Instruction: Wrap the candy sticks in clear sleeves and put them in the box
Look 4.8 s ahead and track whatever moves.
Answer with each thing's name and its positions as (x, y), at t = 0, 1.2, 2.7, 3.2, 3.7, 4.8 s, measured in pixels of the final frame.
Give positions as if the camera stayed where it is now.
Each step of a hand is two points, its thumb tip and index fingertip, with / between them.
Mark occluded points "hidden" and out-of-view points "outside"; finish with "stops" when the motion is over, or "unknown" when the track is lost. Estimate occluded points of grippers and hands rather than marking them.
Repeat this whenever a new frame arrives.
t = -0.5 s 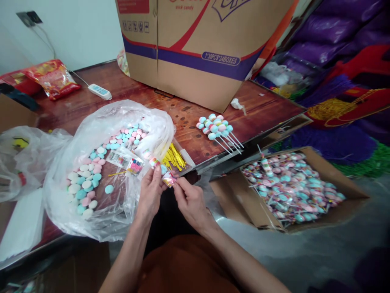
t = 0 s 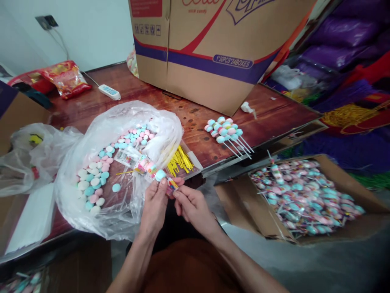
sleeved marshmallow candy stick: (158, 173) (146, 162) (174, 166) (180, 165) (181, 158) hidden
gold twist tie: hidden hidden (170, 185) (174, 182) (181, 178) hidden
left hand: (169, 177)/(174, 178) (151, 177)/(147, 185) (173, 181)/(168, 186) (177, 182)/(175, 181) (187, 180)/(180, 178) (178, 165)/(180, 168)
right hand: (174, 190)/(171, 199) (184, 160)/(181, 159) (175, 182)/(177, 188) (178, 181)/(180, 188) (189, 182)/(180, 182) unknown

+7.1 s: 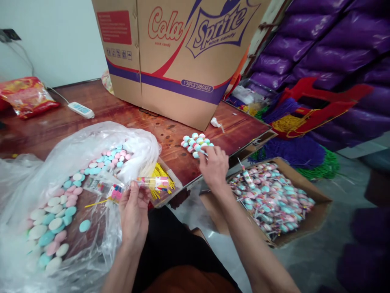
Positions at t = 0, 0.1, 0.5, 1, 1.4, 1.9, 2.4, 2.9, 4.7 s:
marshmallow candy stick: (199, 149) (198, 149) (184, 161) (171, 194) (164, 194) (158, 201) (158, 200) (155, 192) (116, 191)
clear printed sleeve: (151, 182) (147, 183) (138, 183) (137, 187) (142, 189) (141, 193) (145, 192) (154, 190) (116, 188)
left hand: (138, 181)/(137, 184) (134, 181)/(135, 185) (124, 181)/(127, 185) (122, 183)/(125, 185) (129, 189)/(133, 193) (140, 188)/(142, 189) (143, 187)/(145, 187) (159, 192)/(159, 191) (122, 209)/(125, 215)
right hand: (199, 154)/(199, 154) (204, 152)/(205, 151) (202, 173)/(199, 174) (198, 203)/(193, 206) (188, 205)/(184, 209) (180, 212)/(177, 218) (179, 213)/(178, 223) (168, 205)/(168, 216) unknown

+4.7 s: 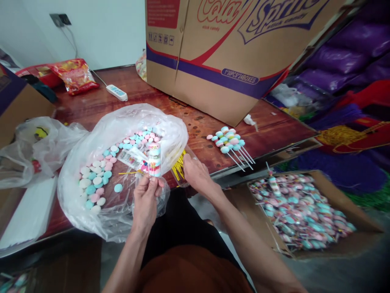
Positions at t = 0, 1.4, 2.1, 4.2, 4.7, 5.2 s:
marshmallow candy stick: (155, 160) (180, 165) (194, 167) (268, 190) hidden hidden
clear printed sleeve: (155, 159) (181, 163) (195, 165) (268, 190) hidden hidden
gold twist tie: hidden (171, 176) (186, 183) hidden hidden hidden
left hand: (159, 176)/(159, 183) (174, 176)/(171, 183) (186, 180)/(186, 182) unknown

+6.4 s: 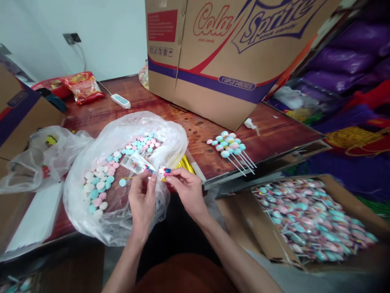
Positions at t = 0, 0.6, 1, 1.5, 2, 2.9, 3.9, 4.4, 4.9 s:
marshmallow candy stick: hidden hidden hidden (232, 149) (192, 172) (191, 177) (186, 184) (181, 181) (180, 181)
clear printed sleeve: (157, 173) (175, 178) (180, 176) (173, 172) (155, 167) (155, 170) (160, 174) stops
left hand: (157, 178)/(157, 178) (176, 175)/(173, 179) (175, 171)/(169, 176) (166, 164)/(160, 169) (146, 162)/(146, 168) (146, 167)/(147, 173) (151, 167)/(152, 169) (154, 168)/(154, 169) (160, 167)/(159, 170)
right hand: (166, 176)/(166, 177) (187, 180)/(185, 185) (200, 172)/(200, 184) (246, 154)/(241, 156) (216, 187)/(213, 192) (218, 193)/(214, 195) (215, 195)/(210, 198) (208, 197)/(203, 198) (206, 195)/(201, 197)

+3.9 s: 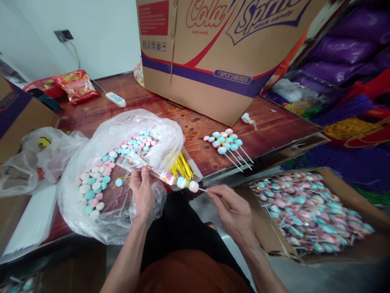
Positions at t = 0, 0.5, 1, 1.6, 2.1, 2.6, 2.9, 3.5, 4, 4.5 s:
marshmallow candy stick: (182, 182) (176, 179) (175, 180) (174, 180) (174, 180) (174, 183) (169, 182) (170, 183) (163, 179) (162, 172)
left hand: (146, 167)/(147, 169) (149, 167)/(149, 168) (154, 166)/(154, 169) (156, 167)/(157, 169) (161, 167)/(161, 170) (162, 170)/(162, 172) (162, 171)/(162, 173) (166, 173)/(168, 177) (167, 175)/(172, 181) (175, 181)/(179, 186)
right hand: (210, 192)/(206, 196) (204, 194)/(198, 196) (201, 193)/(196, 195) (198, 195)/(195, 203) (199, 193)/(196, 201) (198, 192)/(195, 201) (190, 201)/(186, 206) (193, 202)/(187, 205) (180, 196)/(172, 197) (179, 197)/(178, 207)

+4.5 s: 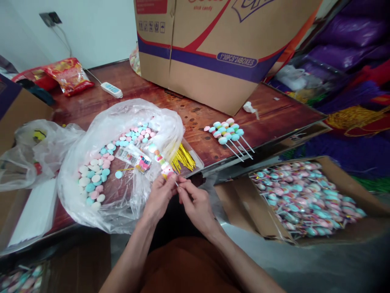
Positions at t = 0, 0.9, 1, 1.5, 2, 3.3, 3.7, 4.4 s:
marshmallow candy stick: (162, 163) (155, 168) (154, 169) (146, 161) (156, 159) (173, 156) (179, 158) (189, 158)
clear printed sleeve: (161, 161) (154, 167) (153, 169) (146, 160) (156, 157) (173, 155) (180, 156) (190, 156)
gold twist tie: hidden hidden hidden hidden hidden (165, 169) (173, 174) (188, 179)
left hand: (176, 171)/(180, 176) (168, 178)/(171, 173) (165, 180)/(168, 173) (153, 176)/(157, 175) (159, 173)/(158, 178) (170, 169)/(167, 175) (174, 172)/(171, 176) (188, 176)/(182, 174)
right hand: (180, 187)/(179, 197) (168, 183)/(169, 192) (168, 180)/(168, 194) (179, 159)/(178, 158) (186, 153)/(183, 154) (173, 172)/(175, 178) (177, 174)/(181, 180) (192, 181)/(183, 179)

